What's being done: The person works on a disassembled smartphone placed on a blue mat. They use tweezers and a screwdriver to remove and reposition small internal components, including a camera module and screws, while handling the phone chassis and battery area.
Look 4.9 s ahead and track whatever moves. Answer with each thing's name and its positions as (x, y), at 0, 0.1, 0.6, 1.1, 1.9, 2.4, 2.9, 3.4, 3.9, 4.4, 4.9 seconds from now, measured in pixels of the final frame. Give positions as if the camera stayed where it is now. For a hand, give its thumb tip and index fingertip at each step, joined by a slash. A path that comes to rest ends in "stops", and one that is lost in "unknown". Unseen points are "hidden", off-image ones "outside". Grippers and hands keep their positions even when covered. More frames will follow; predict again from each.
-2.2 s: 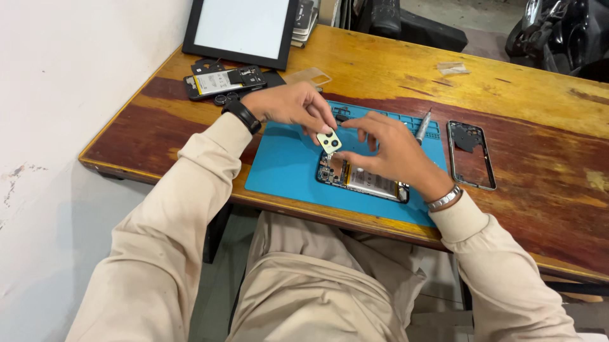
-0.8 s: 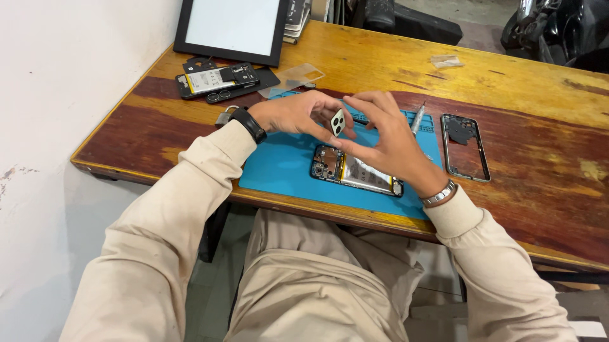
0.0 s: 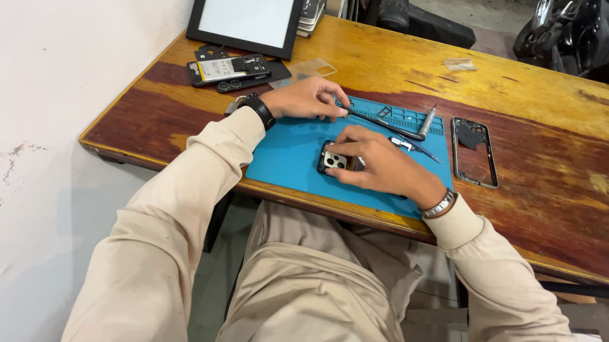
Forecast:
black cleaning brush: (379, 122) (379, 122) (379, 122) (379, 122) (379, 122) (374, 122) (368, 119) (365, 154) (372, 155) (390, 106) (380, 133)
left hand: (343, 115)/(345, 109) (342, 115)/(345, 109) (343, 115)/(345, 109) (341, 116)/(344, 111) (339, 118)/(342, 111) (340, 119)/(343, 113) (332, 76)/(330, 77) (332, 80)/(329, 82) (333, 86)/(329, 86) (339, 129)/(322, 124) (343, 168)/(341, 157)
right hand: (334, 175)/(327, 153) (332, 176)/(326, 156) (335, 177)/(334, 158) (328, 175)/(324, 159) (331, 162)/(335, 143) (380, 117)/(385, 114) (394, 128)/(400, 128) (393, 161)/(398, 155) (401, 160)/(401, 153) (417, 102)/(419, 109) (404, 114)/(407, 117)

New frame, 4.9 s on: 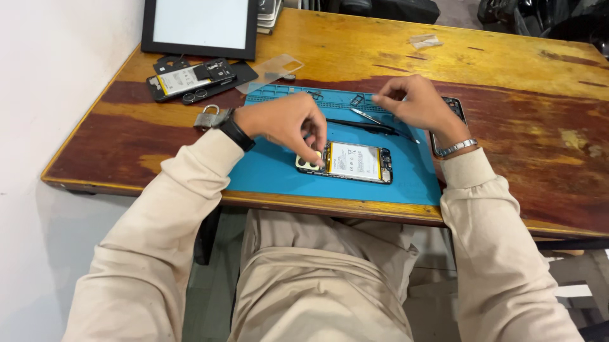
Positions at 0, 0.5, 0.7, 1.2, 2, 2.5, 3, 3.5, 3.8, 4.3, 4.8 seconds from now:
pale camera lens cover: (308, 162) (267, 147) stops
black cleaning brush: (354, 123) (347, 118) (344, 119) (345, 121) (324, 103) (325, 116) (326, 117) (325, 117) (325, 117) (326, 71) (320, 52)
small phone speaker module: hidden hidden hidden hidden (392, 147) (386, 139) (386, 155) (388, 136) (387, 150) (388, 143) (384, 160)
left hand: (319, 165)/(316, 154) (289, 140)/(289, 127) (299, 90)/(289, 92) (319, 110)/(314, 98) (301, 104)/(299, 97) (307, 110)/(307, 105) (308, 114)/(308, 107) (308, 114)/(307, 107) (309, 115)/(307, 107) (303, 85)/(302, 82) (299, 68)/(295, 66)
right hand: (374, 101)/(378, 104) (373, 131)/(372, 117) (376, 133)/(373, 122) (384, 136)/(386, 119) (382, 140)/(378, 138) (378, 130)/(368, 122) (382, 145)/(374, 143) (384, 129)/(383, 116) (384, 150)/(379, 143) (384, 136)/(379, 125) (380, 144)/(382, 142)

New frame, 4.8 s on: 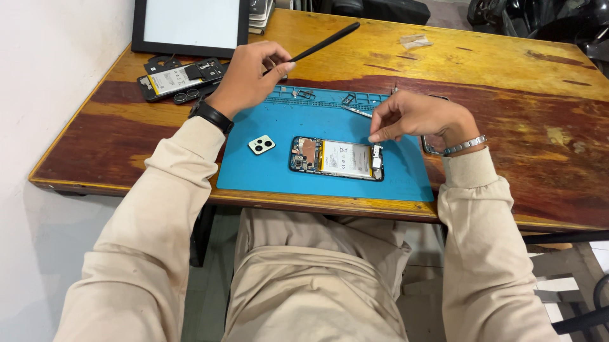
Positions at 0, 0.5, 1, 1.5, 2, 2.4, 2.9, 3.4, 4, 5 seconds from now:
black cleaning brush: (313, 49) (316, 54) (316, 56) (314, 70) (313, 77) stops
right hand: (372, 142)/(375, 140) (373, 149)/(372, 145) (375, 149)/(373, 146) (376, 154)/(375, 143) (379, 163)/(383, 148) (379, 162)/(380, 146) (377, 182)/(376, 145) (375, 174)/(374, 151) (374, 167)/(375, 149) (372, 167)/(379, 148)

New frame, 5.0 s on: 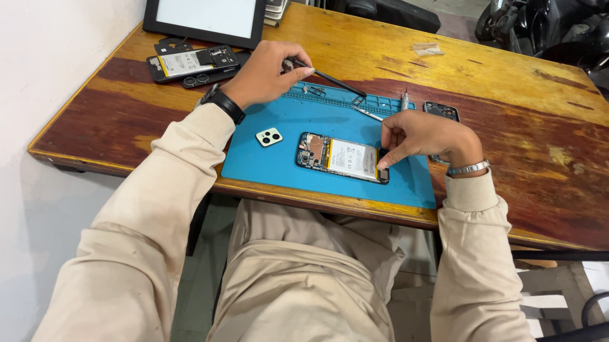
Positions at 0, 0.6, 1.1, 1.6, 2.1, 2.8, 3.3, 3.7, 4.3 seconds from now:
black cleaning brush: (326, 77) (326, 77) (326, 78) (325, 78) (327, 77) (328, 85) (326, 87) (328, 92) (328, 92)
left hand: (311, 70)/(307, 67) (310, 72)/(307, 68) (311, 72)/(306, 69) (310, 73)/(305, 70) (311, 70)/(307, 68) (313, 78)/(309, 76) (312, 79)/(307, 77) (312, 84)/(309, 82) (313, 86)/(312, 84)
right hand: (380, 169)/(388, 151) (388, 184)/(387, 151) (385, 175)/(389, 151) (386, 177)/(384, 153) (391, 179)/(387, 154) (384, 179)/(381, 156) stops

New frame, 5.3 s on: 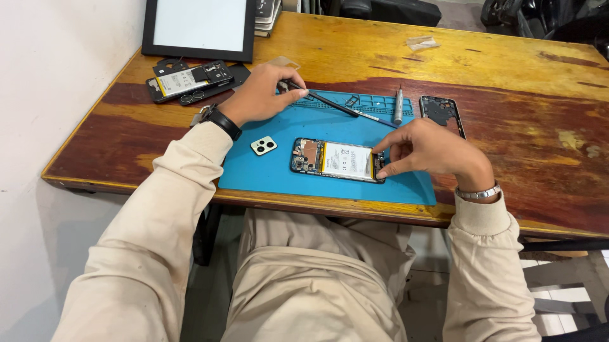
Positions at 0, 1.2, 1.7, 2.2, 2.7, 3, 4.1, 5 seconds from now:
black cleaning brush: (320, 98) (318, 103) (307, 106) (314, 101) (309, 104) stops
black phone midframe: (442, 121) (442, 121) (442, 121) (449, 129) (449, 132) (449, 114) (343, 149) (340, 159)
left hand: (306, 93)/(303, 91) (303, 102)/(302, 98) (302, 104)/(298, 100) (298, 100)/(292, 96) (297, 102)/(292, 98) (296, 103)/(294, 99) (312, 116)/(304, 107) (316, 184)/(314, 134)
right hand: (382, 178)/(377, 153) (381, 176)/(376, 158) (443, 99)/(458, 98) (465, 113)/(474, 116) (458, 118)/(463, 118) (456, 94)/(458, 88) (348, 172)/(351, 130) (345, 183)/(352, 144)

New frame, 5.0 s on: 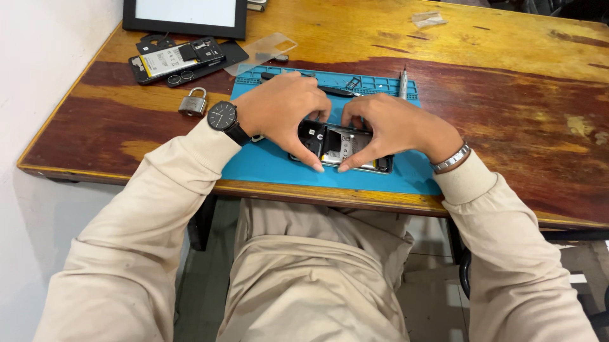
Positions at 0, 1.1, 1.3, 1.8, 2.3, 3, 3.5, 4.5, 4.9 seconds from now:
black phone midframe: (344, 148) (343, 143) (343, 123) (331, 57) (341, 61) (344, 90) (343, 89) (351, 73) (353, 85)
opened smartphone with exposed battery: (342, 150) (342, 143) (343, 123) (332, 58) (342, 62) (347, 90) (345, 89) (354, 74) (357, 86)
left hand: (317, 173)/(315, 121) (311, 169)/(313, 138) (321, 136)/(313, 113) (317, 67)/(312, 70) (299, 37)/(312, 67) (319, 55)/(303, 83) (315, 54)/(323, 80) (313, 48)/(316, 54) (334, 101)/(344, 78)
right hand: (347, 173)/(354, 132) (348, 171)/(351, 127) (350, 146)/(353, 119) (384, 62)/(378, 79) (399, 53)/(390, 79) (393, 55)/(372, 75) (388, 59)/(370, 82) (402, 55)/(381, 74) (391, 68)/(382, 90)

